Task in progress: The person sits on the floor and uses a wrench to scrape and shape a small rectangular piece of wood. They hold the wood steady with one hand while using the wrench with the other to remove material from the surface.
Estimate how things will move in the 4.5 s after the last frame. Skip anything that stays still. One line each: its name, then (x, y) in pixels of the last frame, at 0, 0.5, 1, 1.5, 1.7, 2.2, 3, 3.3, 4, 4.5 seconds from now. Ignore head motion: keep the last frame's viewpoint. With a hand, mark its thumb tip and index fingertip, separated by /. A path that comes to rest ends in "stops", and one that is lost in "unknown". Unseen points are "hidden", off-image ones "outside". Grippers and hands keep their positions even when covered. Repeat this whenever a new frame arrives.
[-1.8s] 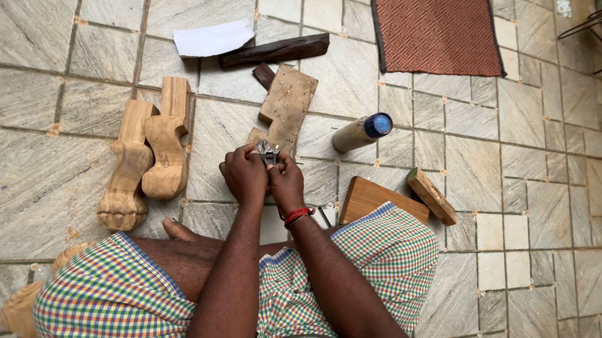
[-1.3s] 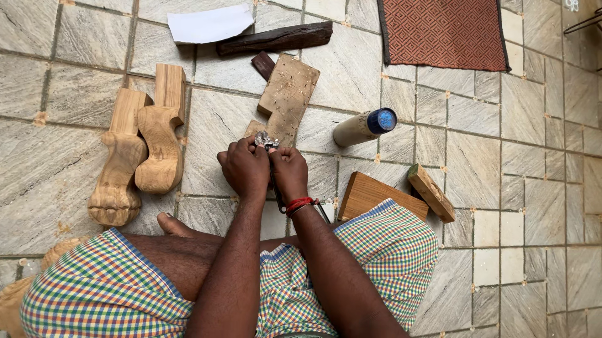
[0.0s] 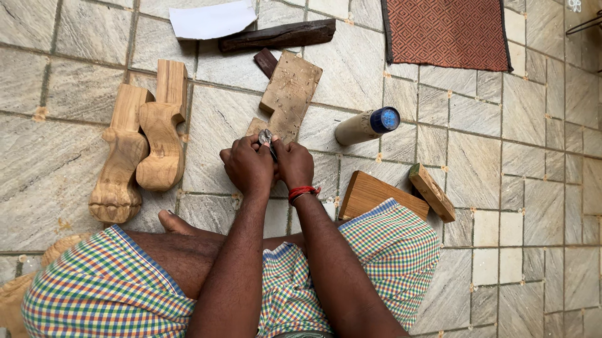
adjustable metal wrench: (270, 146) (270, 147) (270, 145) (277, 158) (276, 150) (277, 148) (277, 142) (282, 125) (321, 159) (297, 165)
notched rectangular wooden block: (284, 108) (284, 108) (284, 108) (284, 108) (284, 108) (284, 108) (283, 118) (281, 121) (262, 146) (257, 142)
left hand: (265, 148)/(257, 143) (266, 149)/(258, 144) (265, 149)/(257, 143) (261, 153)/(245, 136) (275, 173)/(236, 140) (269, 175)/(238, 141) (281, 176)/(233, 141) (281, 181)/(234, 141) (249, 161)/(247, 118) (258, 143)/(259, 119)
right hand: (276, 139)/(279, 161) (276, 141)/(280, 164) (278, 138)/(275, 164) (283, 150)/(280, 163) (281, 164)/(284, 170) (282, 152)/(273, 159) (282, 152)/(296, 154) (290, 128)/(296, 148) (324, 171)/(331, 179) (307, 174)/(311, 189)

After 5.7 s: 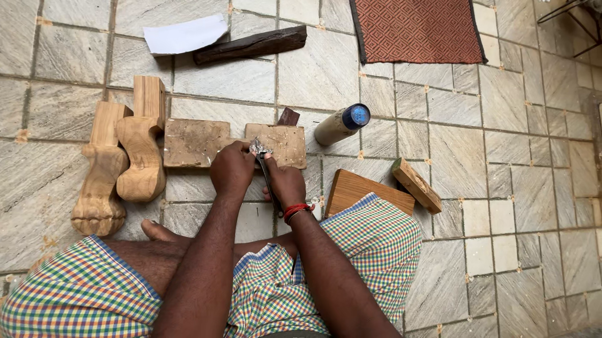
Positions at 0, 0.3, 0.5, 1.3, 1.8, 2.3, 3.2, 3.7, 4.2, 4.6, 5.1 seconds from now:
adjustable metal wrench: (262, 158) (262, 159) (262, 156) (261, 154) (261, 146) (262, 146) (266, 147) (269, 152) (267, 153) (266, 152) (269, 157)
left hand: (254, 153)/(248, 148) (254, 153)/(248, 148) (255, 152)/(248, 149) (254, 152)/(247, 149) (255, 149)/(249, 148) (249, 154)/(241, 116) (260, 145)/(249, 130) stops
right hand: (269, 156)/(268, 183) (266, 156)/(261, 174) (268, 154)/(261, 171) (266, 152)/(258, 167) (266, 147)/(265, 173) (267, 150)/(266, 173) (268, 150)/(267, 178) (276, 167)/(270, 176) (274, 168)/(267, 181) (273, 165)/(266, 182) (276, 166)/(264, 178)

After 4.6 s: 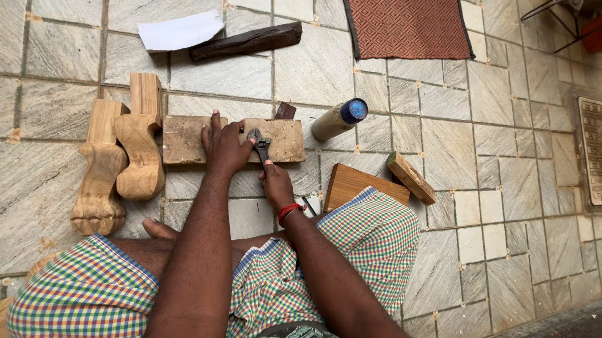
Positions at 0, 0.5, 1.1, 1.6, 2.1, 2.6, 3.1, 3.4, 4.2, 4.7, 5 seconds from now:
adjustable metal wrench: (262, 147) (265, 152) (260, 144) (262, 148) (260, 142) (259, 142) (264, 150) (264, 150) (264, 148) (268, 145) (272, 140)
left hand: (254, 141)/(241, 124) (254, 142)/(242, 125) (254, 140)/(247, 133) (253, 141)/(249, 134) (255, 140)/(250, 134) (255, 140)/(249, 134) (254, 143)/(248, 134) (255, 143)/(249, 135) (258, 141)/(251, 135) (260, 141)/(229, 113) (224, 125)/(221, 103)
right hand: (269, 160)/(262, 178) (272, 161)/(260, 173) (265, 144)/(258, 163) (265, 144)/(257, 161) (264, 142)/(260, 159) (262, 140)/(260, 160) (269, 163)/(264, 174) (268, 168)/(274, 164) (266, 167)/(271, 157) (269, 159)/(274, 155) (284, 151)/(280, 160)

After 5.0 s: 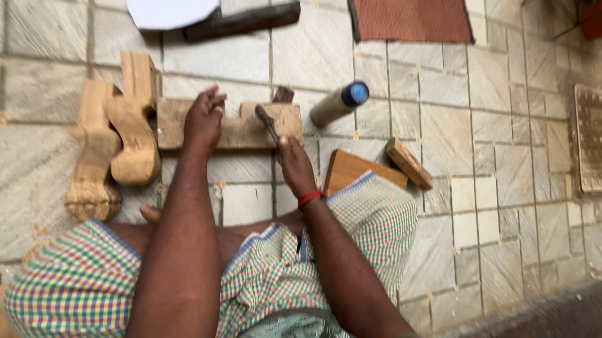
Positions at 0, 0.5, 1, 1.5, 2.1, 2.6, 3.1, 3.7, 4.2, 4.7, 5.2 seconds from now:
adjustable metal wrench: (269, 126) (287, 140) (294, 139) (291, 139) (293, 139) (293, 137) (294, 137) (293, 136) (297, 130) (299, 135) (299, 143)
left hand: (220, 110)/(217, 87) (244, 137)/(241, 111) (249, 143)/(243, 111) (248, 145)/(242, 113) (247, 144)/(242, 112) (273, 146)/(269, 119) (269, 145)/(269, 120) (282, 141)/(275, 127) (284, 137)/(270, 119) (262, 157)/(256, 97) (251, 153)/(252, 98)
right hand: (282, 137)/(278, 147) (292, 156)/(291, 173) (302, 151)/(305, 165) (303, 151)/(305, 165) (304, 150)/(305, 166) (304, 149)/(304, 165) (305, 149)/(305, 164) (304, 147)/(305, 161) (305, 137)/(314, 143) (308, 136)/(317, 143) (306, 147)/(313, 162)

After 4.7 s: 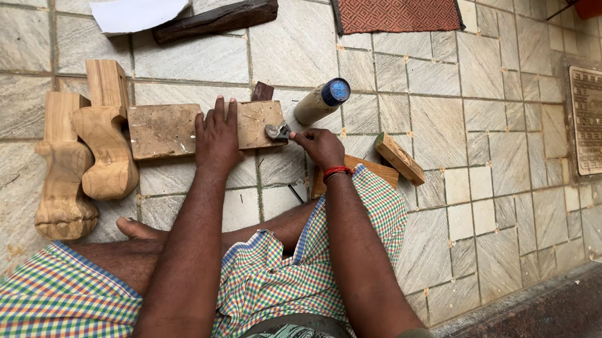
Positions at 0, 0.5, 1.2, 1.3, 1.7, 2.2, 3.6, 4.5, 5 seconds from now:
adjustable metal wrench: (281, 133) (281, 142) (277, 145) (276, 145) (267, 146) (265, 146) (269, 138) stops
left hand: (244, 160)/(231, 97) (232, 155)/(227, 98) (232, 155)/(225, 98) (230, 154)/(224, 98) (227, 153)/(222, 100) (223, 147)/(223, 99) stops
right hand: (290, 135)/(301, 141) (289, 146)/(298, 161) (285, 150)/(291, 167) (284, 150)/(291, 169) (271, 154)/(268, 168) (271, 149)/(265, 161) (265, 139)/(271, 160) (265, 140)/(279, 157) (271, 136)/(273, 157)

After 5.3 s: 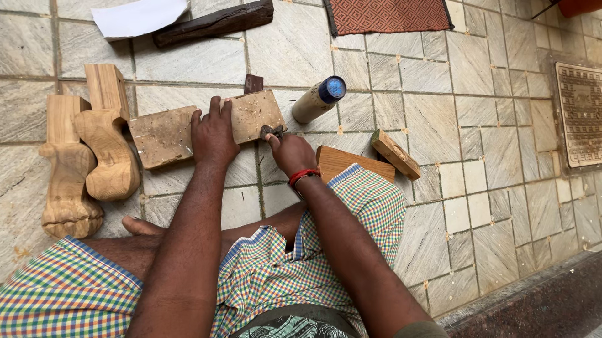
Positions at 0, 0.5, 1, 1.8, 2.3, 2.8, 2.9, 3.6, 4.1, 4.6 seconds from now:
right hand: (267, 135)/(283, 150) (271, 134)/(275, 156) (276, 131)/(274, 152) (274, 133)/(278, 152) (277, 134)/(278, 155) (278, 135)/(273, 156) (276, 132)/(279, 151) (272, 139)/(271, 157) (272, 142)/(267, 158) (273, 142)/(270, 150)

